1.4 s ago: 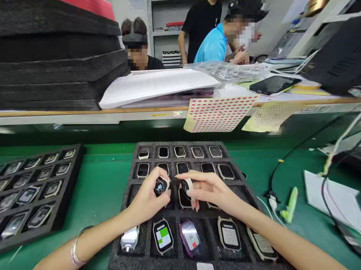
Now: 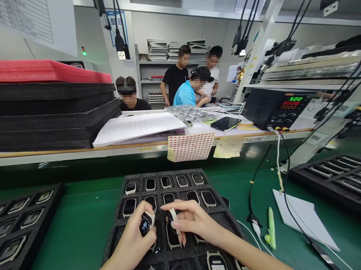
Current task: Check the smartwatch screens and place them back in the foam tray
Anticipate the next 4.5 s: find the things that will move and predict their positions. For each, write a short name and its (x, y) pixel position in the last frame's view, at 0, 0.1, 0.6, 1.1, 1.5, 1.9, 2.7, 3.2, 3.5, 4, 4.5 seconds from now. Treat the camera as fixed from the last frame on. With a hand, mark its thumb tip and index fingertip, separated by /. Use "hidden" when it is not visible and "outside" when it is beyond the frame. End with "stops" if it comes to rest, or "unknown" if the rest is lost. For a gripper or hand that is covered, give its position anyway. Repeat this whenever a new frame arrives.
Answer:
silver smartwatch: (147, 223) (147, 223) (144, 222) (145, 216) (146, 210) (149, 212) (144, 220) (143, 221) stops
silver smartwatch: (172, 218) (172, 217) (171, 215) (166, 210) (171, 209) (171, 211) (167, 215) (168, 218) (167, 220) stops
left hand: (152, 224)/(152, 219) (153, 223)/(153, 217) (150, 223)/(151, 217) (158, 217)/(154, 209) (146, 204)/(152, 197) (147, 215)/(154, 198) (150, 223)/(151, 212) (149, 225)/(151, 216) stops
right hand: (171, 224)/(162, 210) (171, 223)/(162, 208) (171, 219)/(161, 205) (169, 211)/(160, 193) (170, 206)/(162, 190) (171, 208)/(162, 192) (169, 223)/(158, 201) (169, 224)/(157, 205) stops

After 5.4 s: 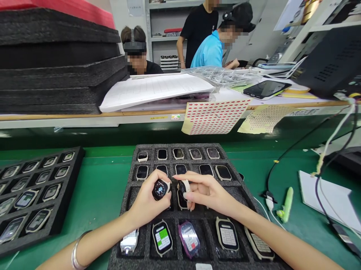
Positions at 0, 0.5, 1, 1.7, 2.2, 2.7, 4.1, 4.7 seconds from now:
silver smartwatch: (160, 189) (160, 190) (160, 188) (160, 182) (163, 182) (163, 182) (136, 187) hidden
silver smartwatch: (184, 190) (183, 189) (183, 187) (187, 179) (189, 183) (188, 184) hidden (238, 200)
silver smartwatch: (212, 202) (212, 202) (212, 202) (212, 202) (212, 202) (212, 202) (210, 201) (219, 192)
left hand: (165, 190)/(168, 184) (166, 192)/(169, 185) (166, 191)/(168, 184) (162, 176)/(166, 170) (163, 182)/(168, 169) (165, 188)/(168, 172) (145, 195)/(141, 174) (162, 201)/(160, 198)
right hand: (184, 195)/(173, 176) (183, 196)/(172, 177) (183, 195)/(172, 177) (187, 179)/(179, 162) (189, 180)/(180, 163) (188, 191)/(178, 164) (211, 197)/(203, 194) (220, 185)/(213, 186)

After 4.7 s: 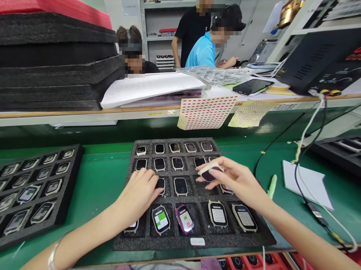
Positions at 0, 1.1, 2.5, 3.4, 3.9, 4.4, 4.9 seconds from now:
silver smartwatch: (209, 173) (190, 162) (187, 170) (190, 170) (190, 169) (185, 166) (187, 169)
silver smartwatch: (160, 186) (165, 164) (166, 170) (164, 170) (164, 171) (168, 168) (167, 166)
left hand: (161, 188)/(159, 186) (173, 168)/(170, 154) (172, 175)/(172, 158) (170, 175)/(171, 158) (170, 175)/(170, 159) (174, 180)/(173, 161) (166, 171)/(167, 155)
right hand: (210, 168)/(205, 171) (195, 161)/(182, 150) (190, 171)/(178, 158) (192, 171)/(179, 157) (192, 170)/(179, 157) (189, 166)/(179, 155) (188, 167)/(178, 155)

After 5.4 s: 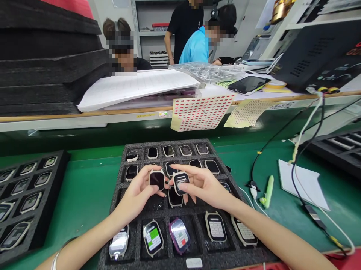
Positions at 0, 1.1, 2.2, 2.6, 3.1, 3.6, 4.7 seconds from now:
silver smartwatch: (157, 180) (147, 189) (147, 187) (148, 189) (149, 188) (150, 192) (148, 185)
silver smartwatch: (175, 197) (172, 187) (170, 184) (170, 184) (172, 185) (170, 188) (169, 185)
left hand: (159, 183)/(162, 168) (157, 192)/(156, 176) (158, 189)/(157, 174) (157, 190)/(159, 175) (157, 190)/(159, 176) (158, 194)/(161, 181) (160, 191)/(158, 171)
right hand: (178, 186)/(169, 165) (168, 188)/(169, 186) (175, 183)/(161, 166) (173, 186)/(160, 169) (174, 187)/(161, 168) (171, 189)/(159, 175) (172, 186)/(160, 168)

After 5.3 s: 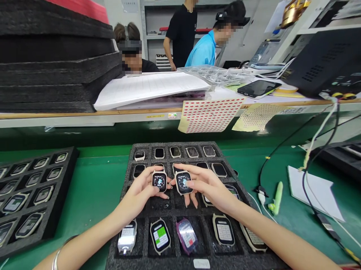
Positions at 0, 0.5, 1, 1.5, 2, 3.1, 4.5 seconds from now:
silver smartwatch: (159, 181) (160, 183) (159, 185) (160, 187) (165, 173) (168, 184) (166, 183)
silver smartwatch: (183, 182) (184, 185) (186, 195) stops
silver smartwatch: (219, 170) (219, 170) (219, 170) (218, 168) (211, 160) (191, 171) (192, 175)
left hand: (160, 185)/(163, 168) (162, 186)/(166, 171) (165, 182)/(167, 172) (168, 190)/(167, 173) (176, 180)/(170, 158) (175, 187)/(176, 178) (173, 186)/(173, 179)
right hand: (184, 181)/(173, 163) (181, 186)/(173, 167) (188, 211)/(175, 182) (214, 167)/(212, 164) (202, 153)/(199, 153) (193, 178)/(178, 161) (193, 182)/(177, 166)

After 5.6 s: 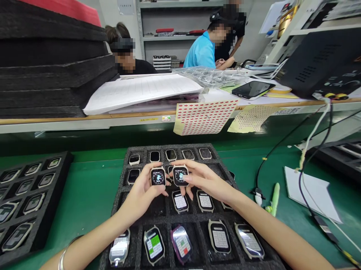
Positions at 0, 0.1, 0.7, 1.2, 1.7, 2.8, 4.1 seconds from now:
silver smartwatch: (158, 177) (157, 177) (160, 181) (160, 183) (159, 189) (152, 179) (154, 188)
silver smartwatch: (180, 175) (180, 174) (182, 176) (187, 177) (214, 170) hidden (217, 171)
silver smartwatch: (197, 173) (197, 173) (197, 173) (197, 173) (197, 173) (181, 168) (182, 180)
left hand: (165, 183)/(163, 164) (160, 182)/(162, 164) (161, 185)/(166, 169) (163, 186)/(166, 169) (166, 186)/(168, 176) (164, 182)/(160, 165) (162, 190)/(163, 179)
right hand: (181, 176)/(170, 163) (181, 175)/(171, 159) (181, 176)/(173, 160) (186, 190)/(177, 164) (214, 177)/(206, 160) (186, 168)/(173, 152) (187, 181)/(170, 164)

